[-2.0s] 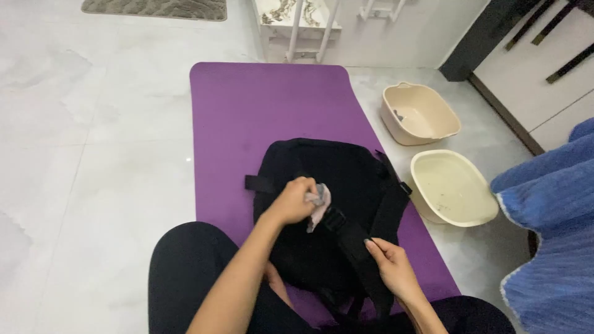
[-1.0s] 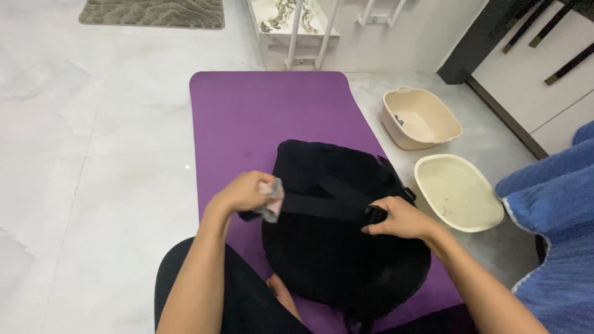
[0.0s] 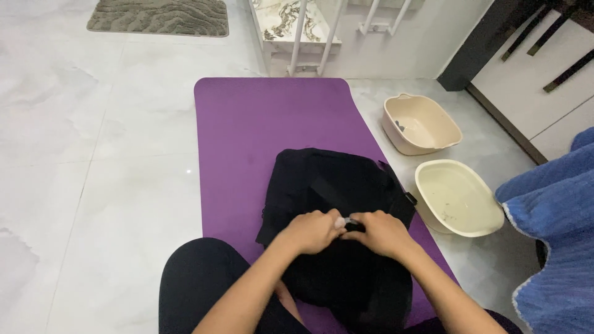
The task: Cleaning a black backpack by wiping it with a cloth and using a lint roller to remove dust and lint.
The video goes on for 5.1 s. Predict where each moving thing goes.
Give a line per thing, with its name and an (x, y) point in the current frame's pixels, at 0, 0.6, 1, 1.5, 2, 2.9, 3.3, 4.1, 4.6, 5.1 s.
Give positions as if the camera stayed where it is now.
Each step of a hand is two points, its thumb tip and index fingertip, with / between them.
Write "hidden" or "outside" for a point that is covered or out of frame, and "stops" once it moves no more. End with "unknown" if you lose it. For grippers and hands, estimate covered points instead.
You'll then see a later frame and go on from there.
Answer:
black backpack: (336, 237) (341, 231) (338, 232) (343, 227) (345, 227) (344, 230) (346, 221) (336, 214) (343, 216) (345, 216)
small pink and grey cloth: (344, 222) (228, 188) (343, 187) (333, 194) (336, 185) (321, 200) (338, 214) (371, 241) (365, 240) (400, 267)
left hand: (339, 227)/(332, 223) (235, 194)/(225, 190) (342, 195)/(350, 184) (328, 197)/(328, 191) (325, 203)/(328, 171) (320, 198)/(323, 195) (361, 235)/(361, 228) (375, 262)/(376, 243) (366, 263)/(369, 245) (386, 275)/(394, 264)
right hand: (352, 238)/(353, 227) (369, 231)/(364, 220) (359, 244)/(354, 245) (398, 253)/(380, 252) (392, 253)/(375, 248) (418, 220)/(422, 218) (378, 299)/(396, 243) (363, 227)/(370, 241) (376, 227)/(375, 245) (384, 231)/(384, 240)

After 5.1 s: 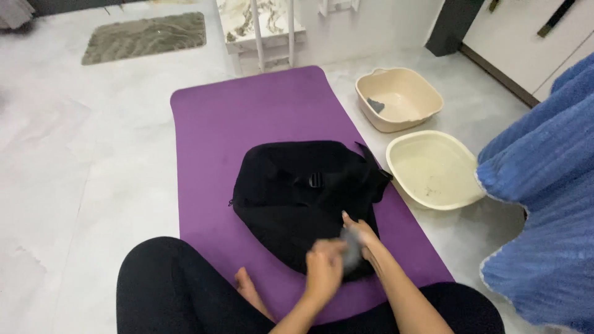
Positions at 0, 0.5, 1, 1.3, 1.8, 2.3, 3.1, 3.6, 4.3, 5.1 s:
black backpack: (308, 204) (309, 204) (309, 202) (309, 212) (308, 212) (316, 213) (319, 214) (319, 219) (317, 222) (321, 227)
small pink and grey cloth: (350, 250) (345, 264) (360, 282) (248, 244) (253, 255) (286, 265) (275, 198) (249, 204) (317, 294) (212, 199)
left hand: (335, 259)/(344, 246) (344, 286)/(349, 280) (346, 294)/(355, 298) (234, 218)/(241, 217) (262, 242)/(246, 229) (286, 257)/(272, 218) (266, 207)/(269, 201) (249, 212)/(239, 203) (307, 282)/(307, 279) (209, 199)/(211, 192)
right hand: (346, 214)/(354, 223) (346, 211)/(350, 224) (348, 211)/(346, 232) (355, 217)/(374, 190) (280, 242)/(304, 263) (326, 219)/(354, 233) (364, 198)/(365, 227) (361, 199)/(364, 229) (356, 204)/(360, 233) (272, 253)/(291, 261)

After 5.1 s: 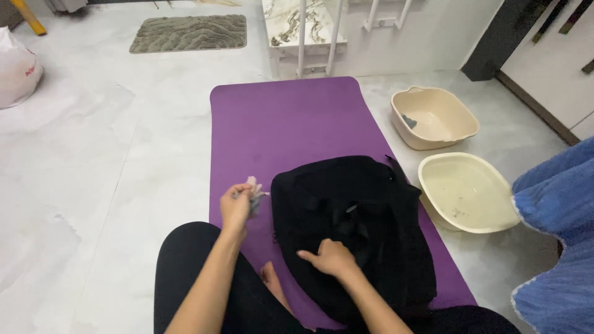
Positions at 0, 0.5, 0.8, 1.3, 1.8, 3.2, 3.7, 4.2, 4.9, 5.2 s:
black backpack: (355, 237) (350, 235) (344, 238) (344, 223) (346, 221) (351, 223) (360, 232) (352, 218) (346, 216) (340, 214)
small pink and grey cloth: (252, 195) (276, 203) (322, 234) (349, 259) (327, 214) (339, 241) (345, 238) hidden hidden hidden
left hand: (251, 194)/(252, 187) (271, 203)/(276, 195) (323, 249)/(326, 243) (339, 277)/(348, 275) (329, 224)/(329, 230) (337, 240)/(337, 224) (321, 230)/(310, 217) (311, 197)/(306, 199) (257, 144)/(262, 143) (281, 163)/(281, 153)
right hand: (303, 255)/(320, 266) (315, 234)/(319, 236) (340, 195)/(336, 202) (354, 183)/(352, 187) (355, 196)/(349, 192) (353, 198)/(355, 207) (325, 254)/(347, 229) (328, 202)/(322, 193) (316, 204)/(309, 200) (319, 220)/(312, 217)

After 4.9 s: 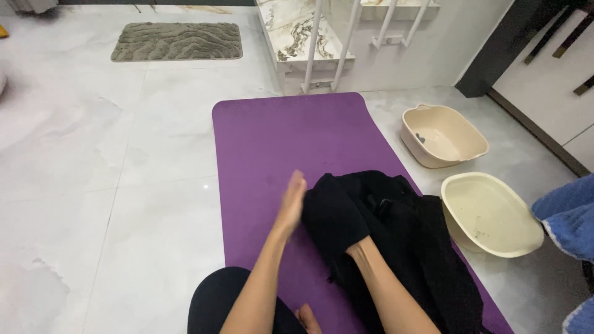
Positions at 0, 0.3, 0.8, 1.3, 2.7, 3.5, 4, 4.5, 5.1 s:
black backpack: (390, 250) (390, 252) (402, 268) (399, 267) (408, 223) (384, 207) (384, 202) (385, 209) (385, 219)
small pink and grey cloth: hidden hidden (371, 282) (357, 265) (509, 159) (482, 157) (494, 147) (423, 179) (497, 169)
left hand: (303, 180)/(300, 175) (329, 200)/(323, 186) (338, 216)/(339, 205) (331, 210)/(332, 205) (394, 215)/(376, 197) (317, 180)/(326, 194) (303, 171)/(325, 181) (325, 176)/(342, 186) (315, 181)/(336, 198)
right hand: (355, 238)/(346, 233) (357, 254)/(348, 251) (373, 263)/(361, 262) (354, 236)/(346, 233) (481, 218)/(470, 194) (486, 181)/(474, 160) (502, 175)/(492, 145) (451, 200)/(421, 190) (505, 191)/(495, 159)

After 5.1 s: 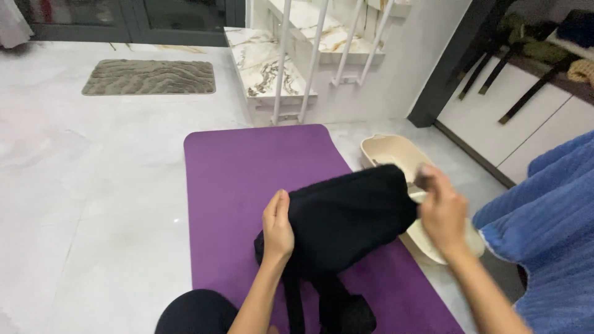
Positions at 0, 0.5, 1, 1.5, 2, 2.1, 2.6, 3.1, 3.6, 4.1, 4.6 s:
black backpack: (340, 225) (319, 225) (314, 215) (336, 241) (313, 262) (314, 263) (309, 255) (320, 262) (320, 269) (325, 285) (324, 295)
small pink and grey cloth: (423, 177) (432, 211) (390, 225) (375, 229) (353, 235) (338, 218) (376, 209) (402, 209) (380, 220) (373, 236) (367, 256)
left hand: (278, 196)/(298, 210) (234, 198)/(247, 198) (223, 200)/(246, 212) (269, 200)/(279, 193) (267, 200)/(270, 216) (264, 201)/(272, 205) (223, 203)/(232, 212) (211, 203)/(223, 216) (247, 192)/(237, 201) (329, 298)/(342, 274) (330, 266)/(337, 255)
right hand: (431, 195)/(421, 169) (446, 207)/(434, 197) (391, 204)/(391, 195) (360, 247)/(359, 246) (369, 242)/(355, 188) (354, 225)/(343, 179) (389, 220)/(368, 194) (403, 216)/(403, 208) (372, 249)/(366, 220) (387, 246)/(384, 229) (371, 285)/(360, 275)

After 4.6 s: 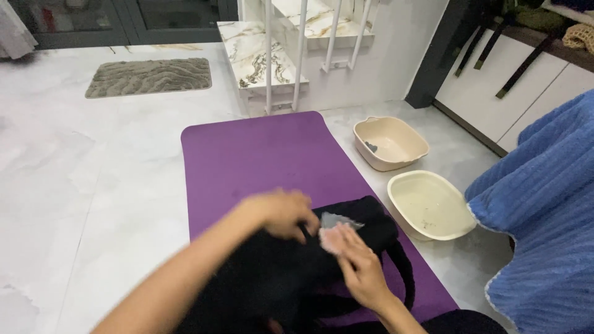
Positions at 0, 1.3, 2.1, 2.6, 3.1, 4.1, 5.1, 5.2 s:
black backpack: (295, 269) (289, 256) (291, 238) (294, 238) (297, 238) (301, 251) (315, 259) (319, 263)
small pink and grey cloth: (336, 231) hidden (311, 210) (367, 208) (415, 206) (377, 207) (347, 250) (397, 235)
left hand: (301, 242)/(309, 232) (278, 222)/(288, 216) (264, 206)/(272, 196) (276, 217)/(282, 211) (267, 210)/(278, 198) (269, 245)/(273, 240) (327, 306)/(325, 298) (333, 311)/(330, 306)
right hand: (339, 258)/(329, 249) (297, 200)/(291, 249) (320, 233)/(305, 209) (295, 241)/(302, 242) (426, 207)/(408, 194) (401, 234)/(373, 212) (372, 264)/(356, 258) (423, 255)/(406, 231)

